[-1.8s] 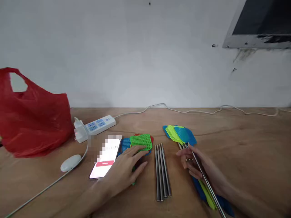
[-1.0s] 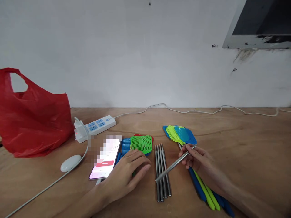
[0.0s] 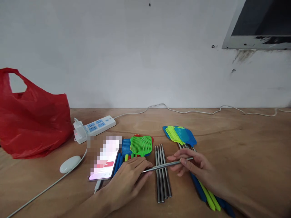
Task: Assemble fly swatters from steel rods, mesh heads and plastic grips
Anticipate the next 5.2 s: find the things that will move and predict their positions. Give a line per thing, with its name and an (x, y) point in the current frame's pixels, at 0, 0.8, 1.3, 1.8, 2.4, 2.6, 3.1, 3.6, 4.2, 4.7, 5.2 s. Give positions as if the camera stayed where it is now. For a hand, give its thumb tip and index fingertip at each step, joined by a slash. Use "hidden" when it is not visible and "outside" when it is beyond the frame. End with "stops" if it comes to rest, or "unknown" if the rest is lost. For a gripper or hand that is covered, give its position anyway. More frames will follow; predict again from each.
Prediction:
telescopic steel rod: (167, 165) (168, 167) (166, 168) (167, 165) (163, 166) (163, 166) (162, 173) (183, 160) (168, 173) stops
left hand: (151, 172)/(154, 172) (153, 177)/(152, 177) (154, 176)/(152, 178) (155, 173)/(149, 179) (141, 178)/(133, 186) (141, 177)/(133, 185) (154, 183)/(148, 190) (155, 175)/(153, 181) (152, 175)/(148, 185) (152, 177)/(152, 183) (152, 178)/(154, 183)
right hand: (179, 158)/(174, 157) (180, 156)/(187, 175) (182, 153)/(187, 172) (177, 149)/(189, 169) (188, 148)/(194, 166) (191, 145)/(193, 163) (178, 156)/(176, 167) (179, 134)/(180, 139) (181, 146)/(186, 150) (182, 148)/(186, 152) (180, 153)/(186, 159)

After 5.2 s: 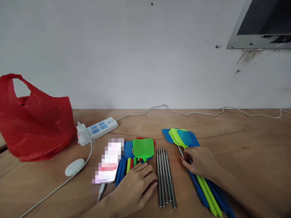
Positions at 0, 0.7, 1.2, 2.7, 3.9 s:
blue mesh swatter head: (188, 138) (188, 138) (190, 138) (196, 144) (184, 127)
right hand: (182, 157)/(188, 162) (187, 149)/(190, 152) (189, 150)/(194, 153) (182, 156)/(184, 154) (188, 145)/(196, 141)

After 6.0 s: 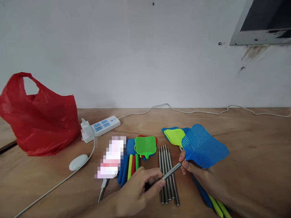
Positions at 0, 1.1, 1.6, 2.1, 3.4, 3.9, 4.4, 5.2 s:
blue mesh swatter head: (204, 147) (209, 139) (209, 150) (216, 144) (204, 145) (207, 145) (209, 147) (207, 143)
telescopic steel rod: (171, 172) (173, 168) (174, 172) (171, 171) (169, 162) (172, 164) (174, 166) (176, 165)
blue plastic grip: (151, 187) (144, 189) (149, 187) (134, 191) (149, 174) (152, 176) (153, 179) (156, 184)
left hand: (165, 182)/(156, 193) (163, 185)/(150, 198) (171, 184)/(160, 199) (154, 189)/(142, 204) (160, 171)/(158, 181) (165, 175)/(164, 184) (167, 171)/(165, 192) (166, 170)/(158, 189)
right hand: (182, 161)/(181, 162) (186, 152)/(185, 155) (179, 162)/(180, 166) (192, 153)/(192, 156) (190, 146)/(179, 153) (181, 155)/(175, 158) (184, 156)/(178, 161) (185, 153)/(183, 157)

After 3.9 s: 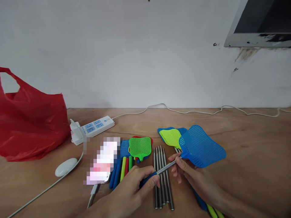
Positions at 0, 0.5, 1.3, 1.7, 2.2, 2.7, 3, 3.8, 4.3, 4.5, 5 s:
blue mesh swatter head: (201, 147) (204, 149) (202, 145) (206, 146) (205, 130) (199, 129) (197, 129) (156, 151) (151, 158) (139, 144) (150, 167)
telescopic steel rod: (166, 167) (168, 169) (171, 168) (175, 168) (186, 171) (184, 172) (184, 173) (204, 193) (207, 198) (204, 192) (200, 187)
blue plastic grip: (146, 180) (148, 183) (148, 189) (149, 190) (140, 167) (117, 177) (116, 182) (116, 183) (117, 185) stops
left hand: (159, 179)/(158, 188) (161, 175)/(159, 197) (159, 175)/(152, 194) (163, 174)/(150, 196) (147, 162)/(149, 155) (123, 155)/(120, 158) (126, 151)/(121, 155) (137, 154)/(140, 138) (141, 154)/(137, 164) (132, 141)/(131, 148) (141, 151)/(143, 148)
right hand: (176, 157)/(169, 160) (179, 158)/(173, 163) (180, 156)/(178, 159) (180, 156)/(176, 163) (188, 145)/(188, 158) (184, 146)/(186, 157) (184, 145)/(185, 158) (176, 166)/(187, 183) (172, 174)/(186, 189) (173, 166)/(186, 183) (173, 165)/(163, 170)

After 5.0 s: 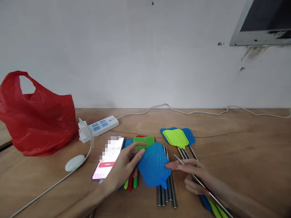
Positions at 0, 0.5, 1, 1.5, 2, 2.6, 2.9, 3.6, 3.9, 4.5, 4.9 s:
blue mesh swatter head: (154, 165) (149, 144) (143, 143) stops
telescopic steel rod: (203, 187) (206, 183) (207, 183) (206, 183) (203, 175) (185, 163) (184, 171) (175, 176) (175, 176) (174, 177) (174, 174)
bunch of steel rods: (164, 191) (164, 191) (164, 191) (164, 191) (164, 191) (164, 191) (164, 191) (164, 191) (164, 191) (164, 191) (164, 174)
left hand: (145, 149)/(146, 146) (146, 151)/(149, 148) (137, 146)/(140, 142) (138, 150)/(144, 146) (147, 163)/(153, 166) (154, 179)/(161, 179) (154, 179)/(160, 180) (153, 181)/(160, 180) (153, 184)/(160, 182) (158, 191)/(160, 181) (158, 192)/(160, 180)
right hand: (177, 164)/(166, 168) (180, 159)/(171, 155) (179, 159)/(172, 158) (181, 155)/(177, 160) (188, 141)/(186, 154) (184, 145)/(185, 132) (182, 149)/(180, 141) (180, 157)/(176, 157) (177, 168)/(171, 164) outside/(176, 193) (174, 206)/(176, 188)

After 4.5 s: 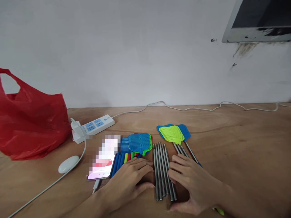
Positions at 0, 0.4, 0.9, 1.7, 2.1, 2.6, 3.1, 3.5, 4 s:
lime green fly swatter: (188, 159) (188, 159) (188, 159) (188, 159) (188, 159) (189, 160) (194, 159) (196, 158) (172, 159)
left hand: (155, 187)/(157, 177) (155, 187)/(157, 176) (158, 207)/(156, 176) (163, 202)/(157, 177) (162, 198)/(157, 177) (162, 199)/(155, 177) (156, 183)/(154, 181) (154, 176)/(154, 180) (159, 177)/(157, 184)
right hand: (170, 214)/(173, 187) (170, 200)/(172, 183) (173, 200)/(176, 184) (177, 197)/(178, 186) (177, 188)/(179, 183) (186, 150)/(190, 153) (186, 148)/(193, 153) (190, 139)/(191, 148) (181, 146)/(173, 149)

